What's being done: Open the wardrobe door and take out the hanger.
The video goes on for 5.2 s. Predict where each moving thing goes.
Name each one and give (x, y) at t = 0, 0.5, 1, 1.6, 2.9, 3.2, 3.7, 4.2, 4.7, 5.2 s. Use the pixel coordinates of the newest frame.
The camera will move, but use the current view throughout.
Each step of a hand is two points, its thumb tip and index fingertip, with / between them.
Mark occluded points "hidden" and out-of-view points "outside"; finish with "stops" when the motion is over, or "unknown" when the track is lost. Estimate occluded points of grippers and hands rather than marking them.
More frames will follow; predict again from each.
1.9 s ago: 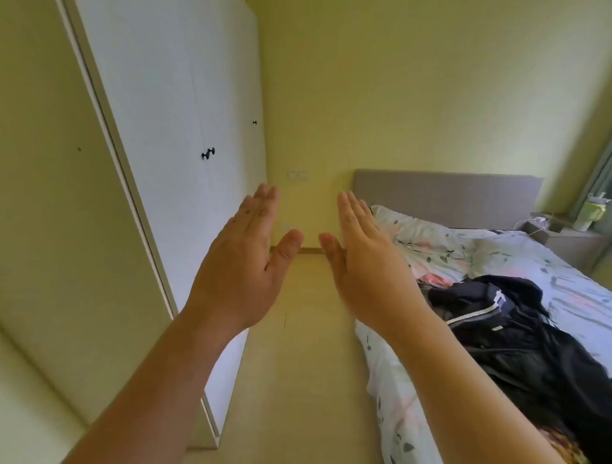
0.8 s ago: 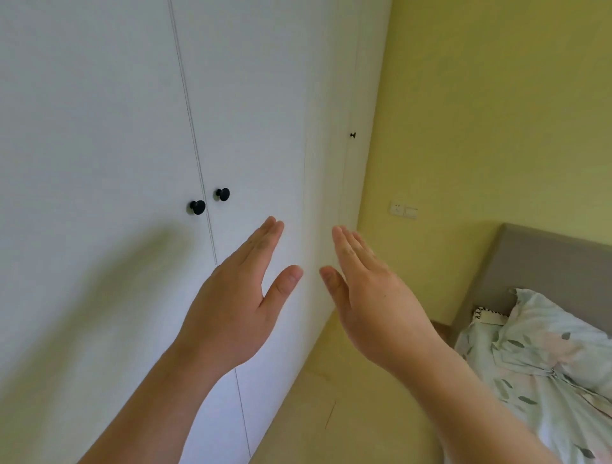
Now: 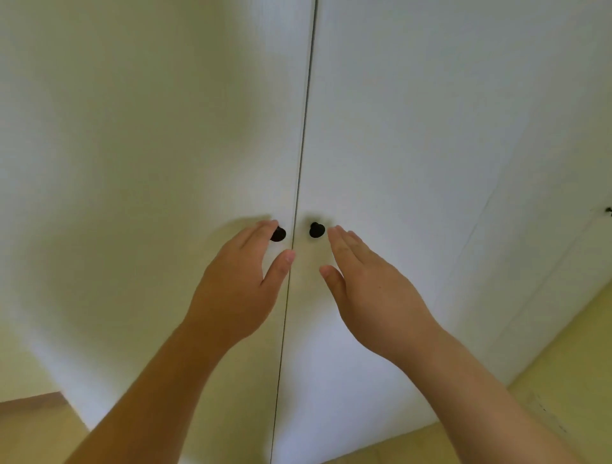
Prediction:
white wardrobe door: (153, 201) (159, 228) (160, 256) (150, 341) hidden hidden hidden hidden hidden hidden
white wardrobe door: (392, 191) (392, 191) (392, 191) (392, 191) (392, 191) (392, 191) (392, 191) (414, 231) (529, 291) outside
left hand: (287, 248)/(280, 223) (292, 248)/(283, 230) (274, 328)/(281, 314) outside/(169, 403) unknown
right hand: (327, 266)/(333, 224) (336, 260)/(331, 223) (313, 310)/(288, 278) (282, 412)/outside unknown

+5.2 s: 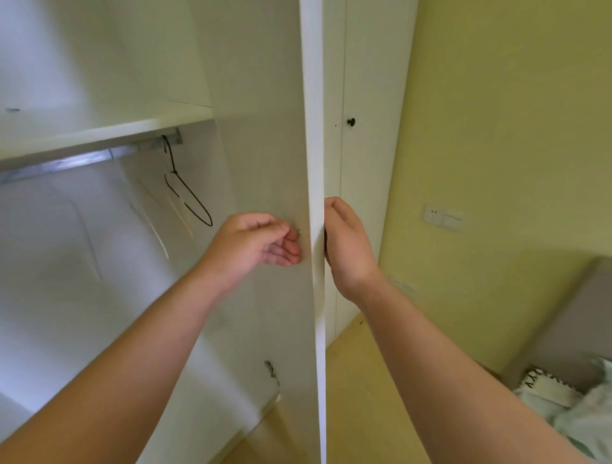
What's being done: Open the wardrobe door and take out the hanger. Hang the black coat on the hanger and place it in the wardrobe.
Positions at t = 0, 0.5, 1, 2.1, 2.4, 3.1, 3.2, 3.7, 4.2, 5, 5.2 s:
white wardrobe door: (273, 191) (304, 176) (125, 278) (125, 278) (125, 278) (125, 278) hidden hidden hidden hidden hidden
left hand: (283, 227)/(291, 238) (322, 213)/(338, 214) (149, 245)/(172, 251) outside outside outside outside outside unknown
right hand: (313, 205)/(310, 223) (389, 196)/(377, 212) (180, 237)/(188, 252) outside/(7, 314) outside outside outside outside outside unknown

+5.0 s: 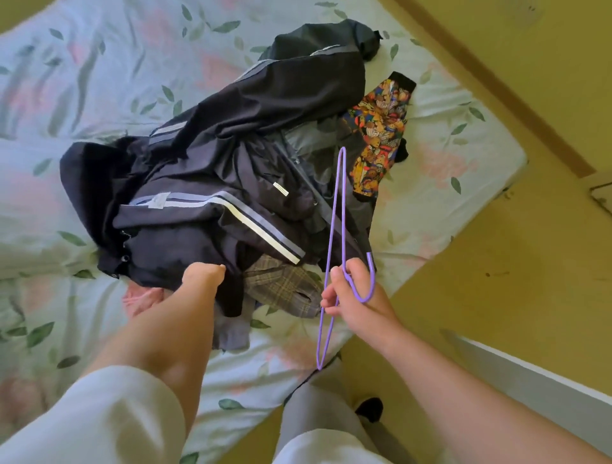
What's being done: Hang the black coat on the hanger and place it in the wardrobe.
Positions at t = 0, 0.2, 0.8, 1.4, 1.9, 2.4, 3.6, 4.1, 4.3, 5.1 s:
purple hanger: (337, 260) (318, 257) (283, 238) (368, 279) (546, 301) outside hidden outside outside hidden
black coat with striped sleeves: (201, 191) (201, 191) (194, 212) (235, 217) (301, 313) (420, 322) (491, 357) (513, 339) (535, 356) (542, 342)
left hand: (224, 268)/(210, 279) (215, 274)/(214, 278) (268, 294)/(269, 311) (149, 228)/(159, 228) outside/(534, 358) (369, 260)/(276, 209) (477, 352)/(492, 321) (565, 253)/(534, 263) outside (535, 292)/(549, 273)
right hand: (333, 266)/(334, 284) (320, 268)/(322, 284) (277, 276)/(285, 268) (360, 291)/(364, 299) (408, 364)/(432, 311) outside unknown

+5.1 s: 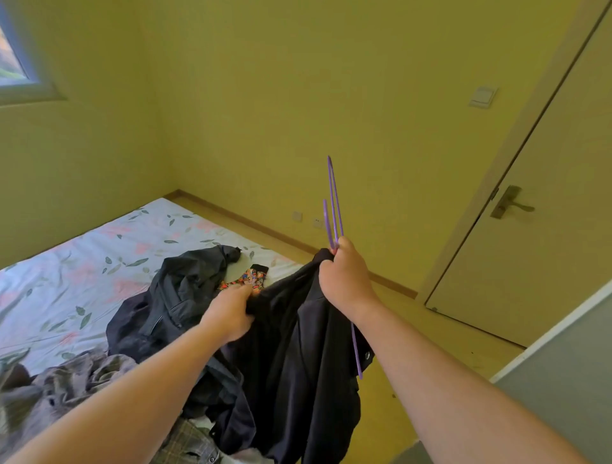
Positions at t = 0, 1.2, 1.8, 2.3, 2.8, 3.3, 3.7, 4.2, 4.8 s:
purple hanger: (338, 244) (417, 285) (359, 322) (356, 341) (358, 318) (377, 310) (381, 302) (342, 293) (344, 277)
black coat with striped sleeves: (292, 354) (334, 330) (279, 325) (299, 337) (323, 344) (338, 344) (333, 323) (331, 330) (332, 334)
left hand: (252, 316)/(251, 305) (309, 207)/(291, 209) (280, 226)/(265, 241) (334, 253)/(326, 255) (358, 279)/(356, 255) (388, 277)/(360, 276) (393, 263)/(373, 262) (351, 250)/(344, 223) (341, 237)/(323, 247)
right hand: (330, 259)/(326, 249) (402, 302)/(404, 282) (360, 296)/(374, 315) (356, 303)/(357, 292) (364, 276)/(372, 292) (384, 303)/(374, 295) (350, 362)/(388, 351) (394, 266)/(383, 273) (365, 303)/(368, 282)

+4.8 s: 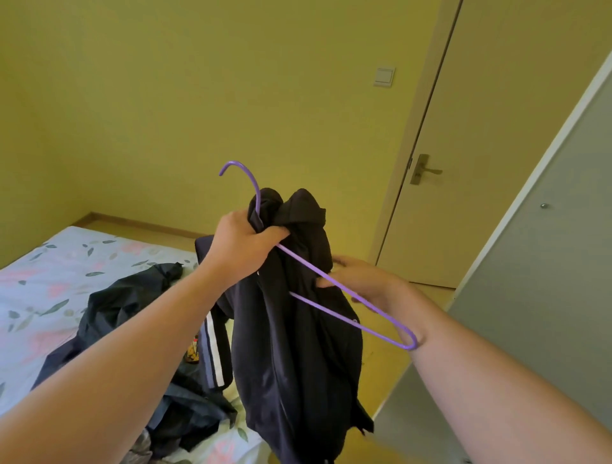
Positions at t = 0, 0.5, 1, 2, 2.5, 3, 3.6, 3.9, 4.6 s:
purple hanger: (292, 268) (248, 253) (244, 244) (296, 218) (324, 216) (329, 203) (401, 227) (492, 286) outside
black coat with striped sleeves: (292, 325) (255, 297) (247, 306) (307, 323) (320, 319) (320, 299) (364, 316) (426, 360) outside
left hand: (281, 229)/(265, 243) (238, 216)/(215, 226) (241, 207)/(215, 221) (302, 222)/(293, 215) (291, 261)/(290, 262) (234, 229)/(255, 215) (349, 231)/(349, 228) (429, 287)/(424, 283) outside
right hand: (317, 288)/(316, 267) (317, 218)/(330, 221) (274, 205)/(267, 212) (317, 240)/(326, 244) (351, 234)/(354, 241) (356, 226)/(362, 226) (412, 251)/(429, 251) (496, 316)/(543, 332) outside

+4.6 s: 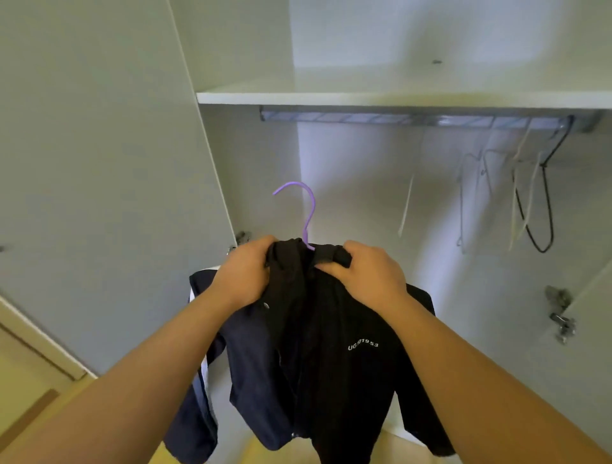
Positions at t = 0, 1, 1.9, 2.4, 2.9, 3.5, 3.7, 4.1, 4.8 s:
purple hanger: (307, 242) (389, 163) (464, 159) (434, 157) (427, 160) (433, 167) stops
black coat with striped sleeves: (306, 340) (363, 228) (425, 229) (402, 228) (384, 218) (398, 208) (402, 210) (399, 218) (401, 221)
left hand: (267, 261)/(278, 253) (375, 159)/(380, 154) (442, 158)/(456, 152) (415, 160)/(424, 154) (400, 161)/(397, 155) (406, 184)/(403, 187) (404, 191)/(403, 191) (413, 190)/(413, 186) (401, 197)/(402, 186)
right hand: (317, 260)/(347, 269) (386, 176)/(391, 181) (453, 171)/(461, 175) (427, 168)/(433, 171) (422, 181)/(439, 169) (415, 200)/(429, 193) (415, 216)/(424, 212) (398, 229)/(419, 240) (415, 253)/(414, 256)

